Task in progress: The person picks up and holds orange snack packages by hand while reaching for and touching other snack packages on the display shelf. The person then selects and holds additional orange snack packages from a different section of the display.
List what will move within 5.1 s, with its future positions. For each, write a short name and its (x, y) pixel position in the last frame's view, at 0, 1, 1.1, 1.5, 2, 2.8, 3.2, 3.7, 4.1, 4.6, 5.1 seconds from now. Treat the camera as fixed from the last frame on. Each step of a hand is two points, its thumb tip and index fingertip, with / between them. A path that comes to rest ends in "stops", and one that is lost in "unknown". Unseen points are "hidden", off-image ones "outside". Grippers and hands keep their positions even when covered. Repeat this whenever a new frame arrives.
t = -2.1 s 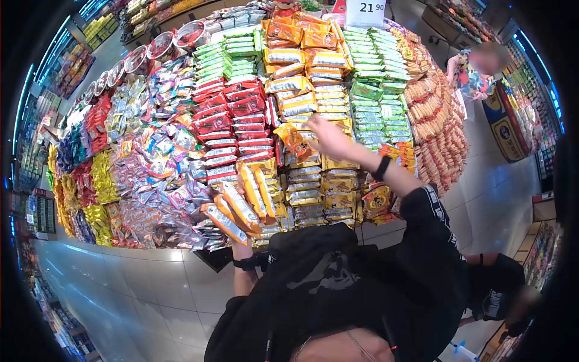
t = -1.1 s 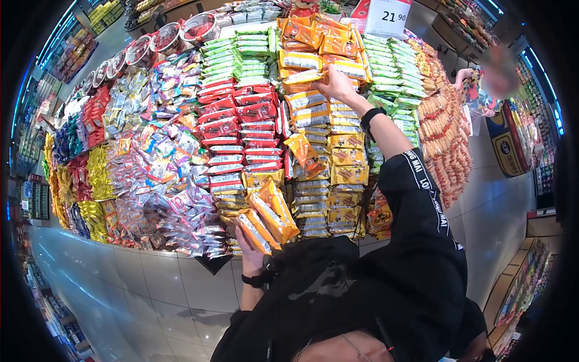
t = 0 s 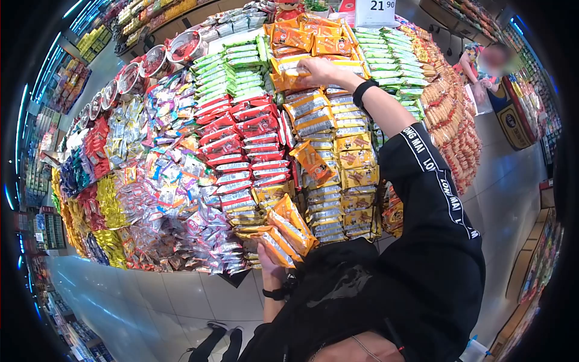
bunch of orange snack packages: (285, 233) (294, 236) (296, 235) (295, 238) (297, 239) (292, 237) (290, 234) (292, 232) stops
orange snack package: hidden (340, 87) (344, 92) (347, 103) (347, 115) (337, 118) stops
left hand: (255, 245)/(269, 228) (265, 246)/(278, 231) (267, 245)/(279, 231) (270, 248)/(279, 233) (272, 248)/(283, 234) (269, 246)/(278, 233) (267, 245)/(277, 232) (270, 241)/(280, 230) stops
right hand: (305, 82)/(301, 67) (343, 90)/(344, 78) (346, 94)/(348, 80) (343, 103)/(347, 81) (346, 108)/(351, 86) (301, 85)/(294, 72) (308, 82)/(301, 76) (310, 90)/(306, 87) (305, 73)/(294, 63) (301, 80)/(301, 65) (299, 94)/(294, 80)

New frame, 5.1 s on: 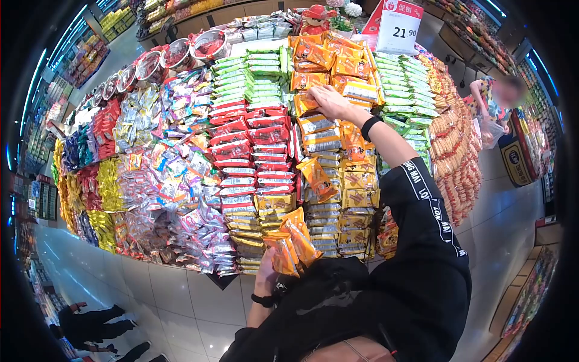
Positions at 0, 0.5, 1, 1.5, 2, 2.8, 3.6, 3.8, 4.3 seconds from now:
right hand: (314, 110)/(311, 96) (307, 84)/(309, 72) (311, 85)/(307, 73) (310, 73)/(313, 68) (314, 113)/(305, 94) (315, 71)/(315, 63) (319, 70)/(314, 65) (315, 67)/(312, 64) (310, 70)/(312, 70)

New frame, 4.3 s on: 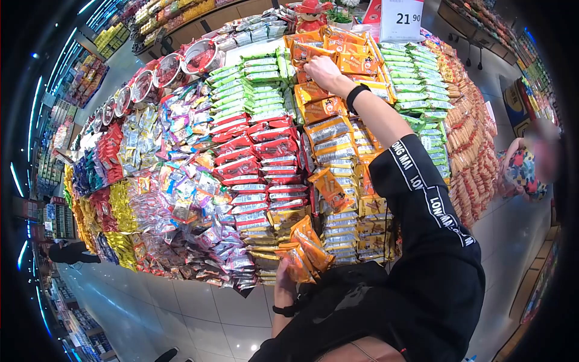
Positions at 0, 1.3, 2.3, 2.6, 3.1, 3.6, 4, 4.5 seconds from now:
orange snack package: (312, 92) (312, 92) (312, 92) (312, 92) (312, 92) (312, 92) (312, 92) (313, 109)
orange snack package: (312, 56) (306, 71) (307, 75) (307, 79) (309, 78) (311, 74) (310, 77) (318, 77)
right hand: (311, 72)/(313, 72) (322, 69)/(309, 58) (324, 79)/(311, 63) (323, 86)/(309, 66) (320, 89)/(313, 67) (322, 84)/(314, 62) (318, 83)/(309, 67) (325, 112)/(318, 98)

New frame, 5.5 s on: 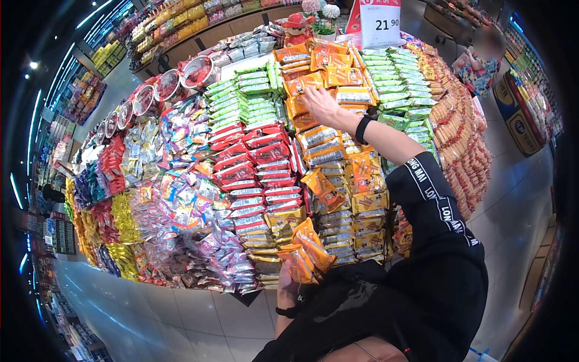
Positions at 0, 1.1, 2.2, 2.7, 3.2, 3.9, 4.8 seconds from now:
bunch of orange snack packages: (307, 252) (309, 255) (311, 258) (312, 258) (310, 259) (315, 260) (316, 260)
orange snack package: (355, 96) (355, 96) (355, 96) (355, 96) (349, 104) (365, 108) (362, 105)
left hand: (286, 260)/(294, 250) (288, 262)/(295, 254) (291, 268)/(295, 257) (293, 265)/(299, 257) (290, 267)/(295, 257) (295, 265)/(302, 258) (297, 265)/(303, 258)
right hand: (312, 112)/(304, 98) (360, 104)/(356, 84) (317, 129)/(310, 115) (314, 123)/(306, 115) (344, 108)/(340, 97) (374, 119)/(378, 108) (357, 116)/(348, 104)

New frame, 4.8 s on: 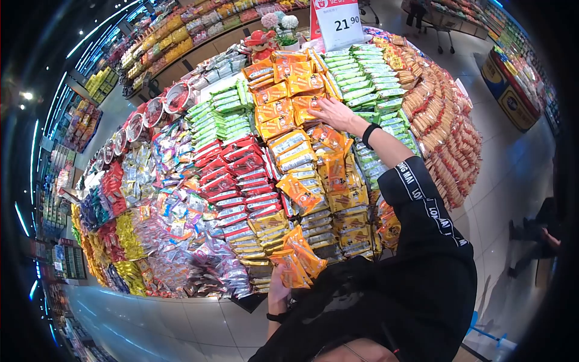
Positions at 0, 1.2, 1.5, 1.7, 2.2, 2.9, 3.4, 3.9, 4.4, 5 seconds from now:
right hand: (321, 118)/(311, 108) (316, 105)/(316, 96) (320, 106)/(320, 99) (323, 98)/(321, 89) (335, 89)/(340, 88) (313, 100)/(324, 88) (323, 108)/(318, 100) (322, 118)/(317, 109) (325, 121)/(314, 112) (330, 170)/(328, 155)

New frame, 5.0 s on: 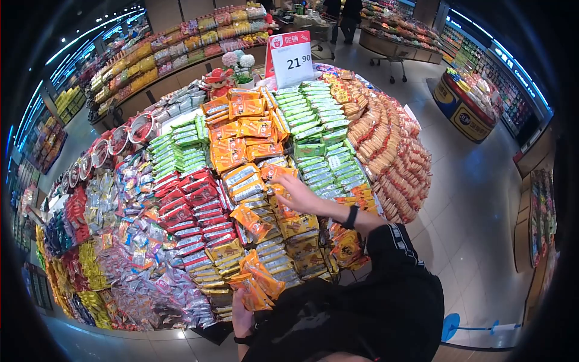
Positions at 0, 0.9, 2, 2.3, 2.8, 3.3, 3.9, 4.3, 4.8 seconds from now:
bunch of orange snack packages: (256, 281) (258, 290) (259, 293) (263, 293) (263, 290) (264, 289) (258, 294) (254, 293) (254, 288)
orange snack package: (279, 172) (279, 172) (279, 172) (279, 172) (279, 172) (279, 172) (277, 174) (275, 171) (260, 150)
left hand: (238, 290)/(242, 282) (241, 299)/(244, 290) (239, 302)/(242, 293) (244, 302)/(248, 294) (247, 297)/(251, 289) (247, 296)/(251, 289) (243, 303)/(246, 294) (239, 302)/(242, 294) (237, 298)/(241, 288)
right hand: (278, 196)/(275, 182) (321, 128)/(316, 121) (336, 229)/(333, 215) (337, 256)/(334, 249) (344, 255)/(335, 249) (322, 258)/(312, 247) (288, 174)/(292, 167) (278, 183)/(280, 165) (273, 158)/(268, 147)

